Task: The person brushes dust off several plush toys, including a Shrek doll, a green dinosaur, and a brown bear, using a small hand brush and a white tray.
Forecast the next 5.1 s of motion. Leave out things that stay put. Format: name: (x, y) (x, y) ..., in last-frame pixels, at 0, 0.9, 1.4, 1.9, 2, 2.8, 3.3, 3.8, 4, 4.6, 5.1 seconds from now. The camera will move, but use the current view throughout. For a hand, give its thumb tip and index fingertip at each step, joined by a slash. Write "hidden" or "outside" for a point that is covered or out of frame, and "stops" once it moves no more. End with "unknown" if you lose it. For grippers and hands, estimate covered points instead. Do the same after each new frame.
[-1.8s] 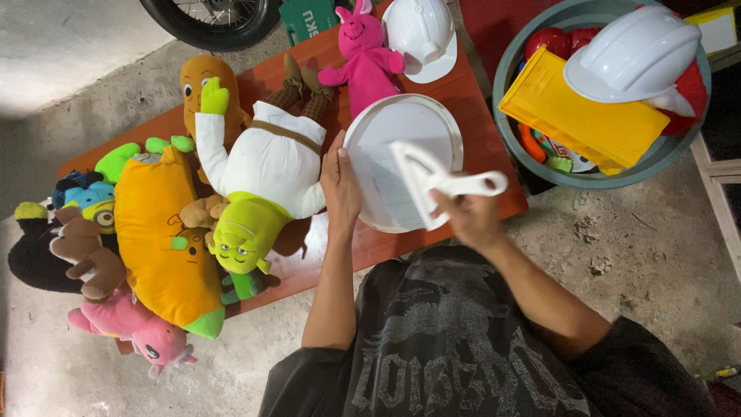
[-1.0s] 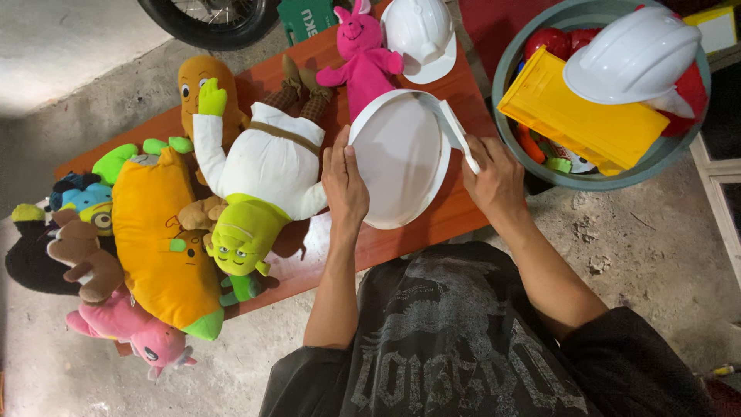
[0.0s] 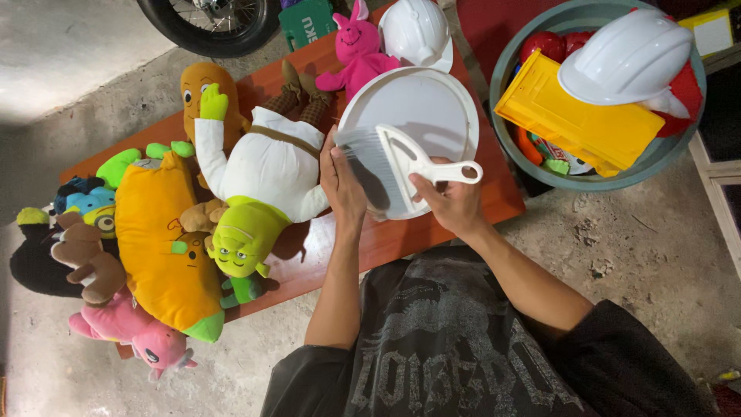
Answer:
round white tray: (409, 139) (393, 146) (398, 154) (398, 162) (397, 160) (412, 157) (406, 165) stops
white hand brush: (405, 169) (493, 134) (408, 176) (479, 138) (489, 134) (538, 127) (488, 145) (463, 159) (454, 145) (397, 144) (392, 181)
left hand: (334, 148)/(335, 128) (328, 149)/(326, 129) (331, 151)/(334, 135) (338, 155)/(340, 138) (336, 154)/(338, 138) (392, 194)/(394, 172) (398, 223)/(410, 212) (376, 202)/(356, 183) (380, 201)/(365, 184) (381, 199)/(368, 180) (383, 198)/(370, 178)
right hand: (413, 180)/(412, 170) (490, 148)/(500, 141) (416, 185)/(415, 175) (486, 151)/(491, 146) (492, 151)/(497, 147) (540, 134)/(536, 135) (494, 149)/(494, 143) (460, 162)/(467, 159) (452, 149)/(461, 145) (398, 150)/(407, 154) (393, 180)/(404, 180)

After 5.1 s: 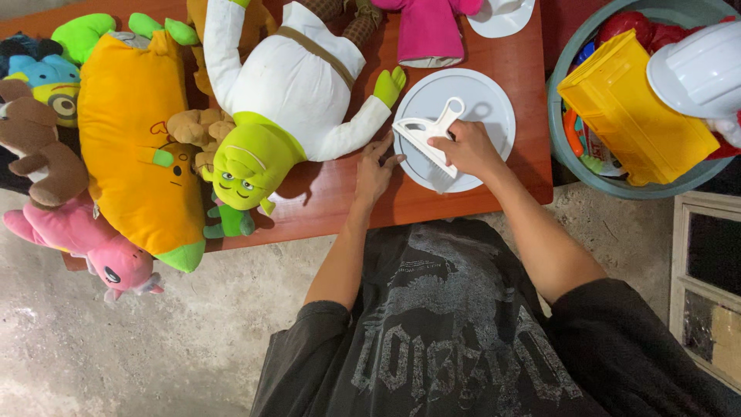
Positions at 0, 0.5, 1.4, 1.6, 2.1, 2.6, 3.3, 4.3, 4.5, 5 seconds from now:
round white tray: (454, 130) (454, 130) (454, 130) (454, 130) (454, 130) (454, 130) (454, 130) (462, 111) (477, 117) (459, 137)
white hand brush: (427, 141) (504, 166) (466, 115) (500, 112) (513, 140) (434, 197) (453, 114) (594, 84) (619, 77) (541, 113)
left hand: (402, 157)/(391, 131) (401, 157)/(390, 130) (402, 158)/(393, 131) (402, 157)/(395, 131) (403, 156)/(397, 130) (404, 159)/(397, 132) (409, 159)/(393, 124) (413, 130)/(405, 85) (420, 136)/(440, 96) (450, 148)/(442, 114)
right hand: (430, 140)/(439, 142) (506, 164)/(510, 153) (466, 131)/(473, 127) (499, 126)/(508, 126) (511, 149)/(527, 139) (435, 195)/(443, 191) (455, 115)/(457, 122) (608, 97)/(614, 91) (653, 91)/(660, 80) (563, 122)/(559, 112)

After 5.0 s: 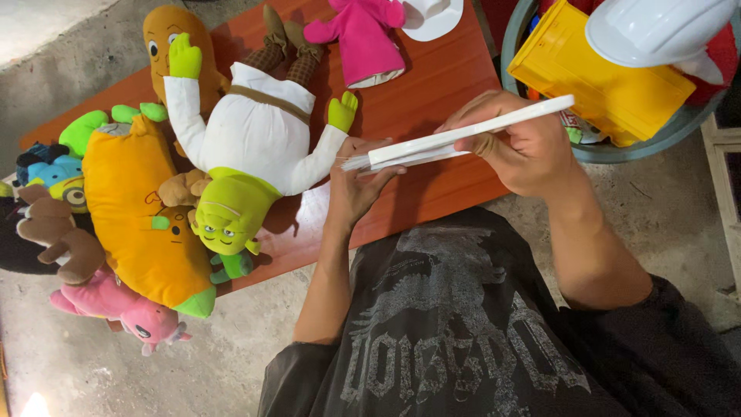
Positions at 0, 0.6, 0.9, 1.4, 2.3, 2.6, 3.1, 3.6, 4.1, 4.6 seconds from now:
round white tray: (411, 159) (412, 156) (388, 158) (401, 163) (394, 157) (379, 158) (362, 166) (359, 180) (376, 170) (396, 154)
white hand brush: (440, 140) (468, 134) (478, 128) (433, 145) (434, 151) (454, 131) (512, 105) (411, 143) (411, 175) (433, 153)
left hand: (403, 171)/(388, 143) (381, 171)/(368, 145) (346, 177)/(334, 156) (378, 179)/(364, 154) (378, 179)/(364, 157) (348, 184)/(335, 159) (326, 187)/(311, 172) (332, 193)/(319, 170) (359, 175)/(357, 168) (381, 173)/(368, 164)
right hand: (460, 145)/(458, 135) (480, 139)/(486, 129) (485, 131)/(495, 123) (446, 149)/(450, 139) (448, 152)/(447, 145) (468, 132)/(473, 126) (519, 106)/(533, 98) (424, 146)/(432, 136) (432, 170)/(432, 158) (451, 157)/(449, 152)

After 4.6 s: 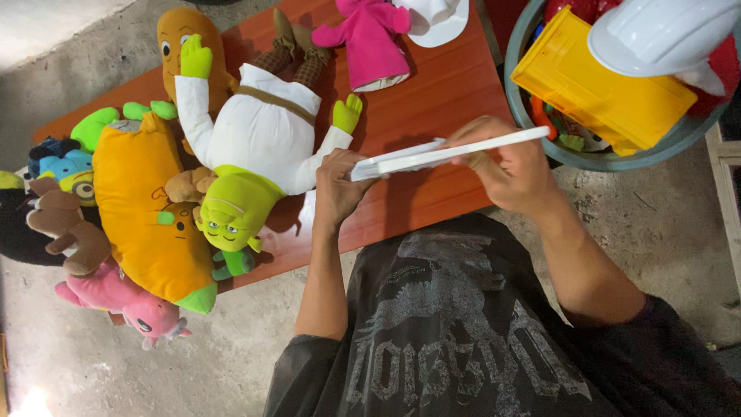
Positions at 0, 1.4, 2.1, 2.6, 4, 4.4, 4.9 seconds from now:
round white tray: (401, 156) (389, 166) (394, 159) (379, 167) (371, 177) (399, 167) (473, 137)
white hand brush: (438, 154) (432, 180) (505, 118) (501, 126) (457, 140) (537, 151) (677, 152)
left hand: (386, 175)/(373, 165) (381, 174)/(373, 165) (370, 180)/(358, 170) (344, 185)/(331, 178) (343, 193)/(332, 180) (346, 174)/(329, 147) (416, 130)/(408, 119)
right hand: (455, 158)/(453, 153) (449, 175)/(448, 168) (516, 120)/(522, 115) (516, 123)/(521, 122) (467, 144)/(472, 136) (545, 152)/(553, 143) (691, 158)/(697, 160)

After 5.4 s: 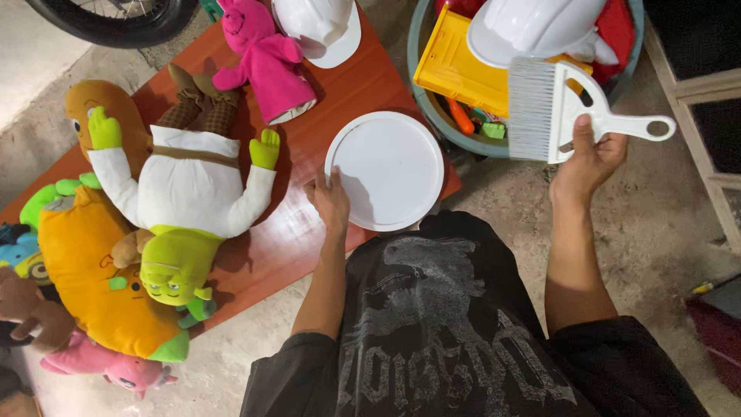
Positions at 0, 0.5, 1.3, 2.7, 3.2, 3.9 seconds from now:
round white tray: (384, 170) (368, 180) stops
white hand brush: (571, 114) (480, 123) (307, 186) (298, 168) (289, 155) (218, 156)
small green dinosaur plush: (198, 310) (198, 310) (198, 310) (222, 289) (194, 281) (175, 193)
left hand: (335, 169)/(325, 162) (329, 183)/(317, 181) (237, 241)/(239, 240) (229, 282)/(207, 290) (223, 288)/(191, 249) (187, 192)/(179, 165)
right hand: (586, 115)/(595, 115) (488, 119)/(498, 98) (312, 186)/(313, 165) (302, 162)/(305, 149) (293, 150)/(291, 134) (240, 175)/(240, 153)

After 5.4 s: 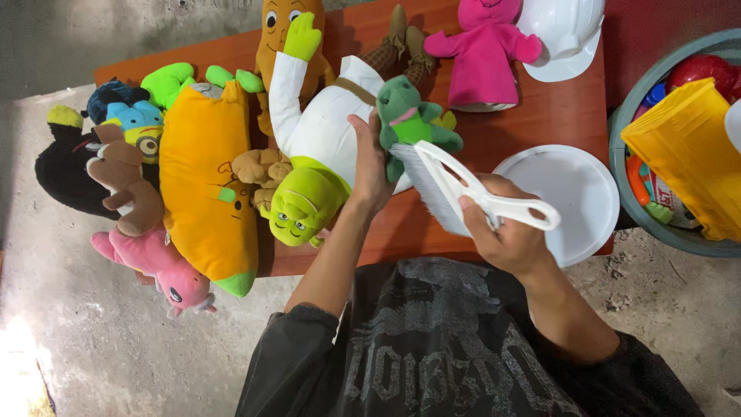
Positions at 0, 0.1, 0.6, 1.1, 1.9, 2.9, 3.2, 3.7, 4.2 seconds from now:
white hand brush: (454, 188) (450, 181) (464, 149) (468, 170) (483, 196) (439, 201) (445, 216) (489, 202) (485, 175)
small green dinosaur plush: (411, 125) (418, 127) (426, 185) (399, 147) (371, 124) (367, 135) (358, 144) (373, 139) (400, 158)
left hand: (351, 116)/(398, 95) (355, 122)/(403, 101) (398, 162)/(413, 139) (360, 141)/(402, 125) (341, 116)/(349, 97) (315, 133)/(366, 117) (305, 145)/(369, 119) (335, 140)/(357, 97) (388, 153)/(382, 103)
right hand: (466, 199)/(470, 189) (459, 193)/(461, 177) (470, 173)/(484, 152) (479, 189)/(493, 171) (493, 211)/(493, 201) (449, 214)/(455, 199) (456, 228)/(459, 220) (509, 208)/(510, 194) (495, 185)/(503, 175)

